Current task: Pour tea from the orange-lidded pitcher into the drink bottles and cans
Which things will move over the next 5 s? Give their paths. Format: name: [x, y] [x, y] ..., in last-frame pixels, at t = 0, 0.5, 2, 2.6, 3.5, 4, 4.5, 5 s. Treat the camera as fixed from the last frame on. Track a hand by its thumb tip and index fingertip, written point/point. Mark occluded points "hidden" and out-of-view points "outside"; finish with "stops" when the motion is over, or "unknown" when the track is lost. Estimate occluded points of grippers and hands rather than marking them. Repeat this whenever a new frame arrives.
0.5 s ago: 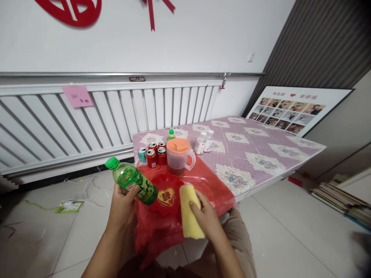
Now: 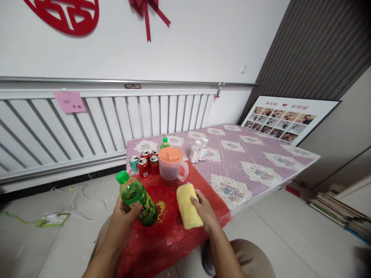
green tea bottle: [137, 200] [169, 200] [227, 168] [223, 167] [221, 167] [221, 167] [221, 166] [217, 167]
left hand: [142, 201]/[134, 186] [179, 201]/[169, 184] [202, 148]/[200, 142] [199, 145]/[197, 141] unknown
right hand: [191, 197]/[189, 191] [196, 186]/[194, 178] [222, 174]/[224, 172] [219, 174]/[221, 171] stops

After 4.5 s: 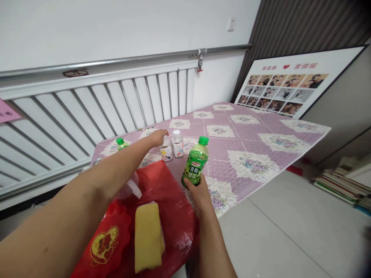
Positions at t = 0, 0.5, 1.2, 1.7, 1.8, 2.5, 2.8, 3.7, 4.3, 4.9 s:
green tea bottle: [195, 163] [191, 164] [194, 160] [182, 151] stops
green tea bottle: [122, 146] [122, 146] [122, 146] [122, 146] [122, 146] [122, 146] [122, 146] [121, 148] [91, 127] [1, 250]
green bottle cap: [120, 141] [120, 141] [120, 141] [120, 141] [120, 141] [120, 141] [120, 141] [119, 138] [70, 118] outside
left hand: [162, 143]/[168, 136] [176, 138]/[183, 133] [192, 145]/[198, 141] [182, 140]/[184, 136] [182, 139]/[183, 135] [183, 141]/[185, 134] [184, 132]/[187, 121] [122, 143]/[124, 135] [77, 122]/[76, 114] outside
right hand: [184, 178]/[191, 171] [183, 179]/[190, 171] [193, 177]/[206, 169] [194, 177]/[195, 171] [193, 176]/[194, 171] [190, 176]/[191, 171] [189, 176]/[190, 171] [183, 178]/[185, 174] [185, 179]/[187, 176] [180, 207]/[188, 199]

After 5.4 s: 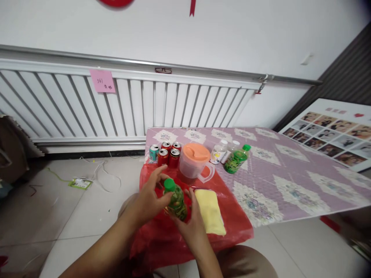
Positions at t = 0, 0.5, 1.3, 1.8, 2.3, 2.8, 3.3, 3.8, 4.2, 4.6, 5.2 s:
green tea bottle: [176, 201] [179, 192] [177, 198] [174, 193] stops
green bottle cap: [169, 185] [183, 179] [177, 186] [175, 181] [174, 180] [174, 180] [173, 179] [173, 180] [176, 179] [191, 183] [229, 207]
left hand: [171, 192]/[167, 166] [181, 206]/[175, 175] [179, 206]/[176, 184] [177, 201]/[174, 181] stops
right hand: [172, 212]/[187, 188] [170, 201]/[177, 183] [174, 189]/[183, 180] [173, 184]/[181, 176] [174, 183]/[174, 176] [176, 183]/[184, 171] [175, 184]/[183, 170] [174, 184]/[183, 170] [175, 182]/[179, 176] [191, 185]/[196, 177] [225, 208]/[226, 200]

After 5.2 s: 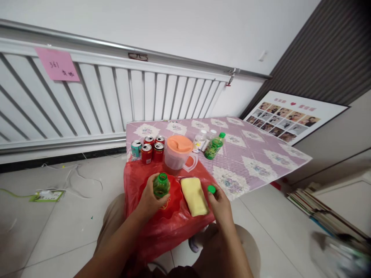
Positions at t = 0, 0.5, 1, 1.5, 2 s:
right hand: [208, 191]/[209, 183] [220, 196]/[213, 190] [212, 198]/[208, 189] [209, 190]/[209, 183] [198, 158]/[194, 159]

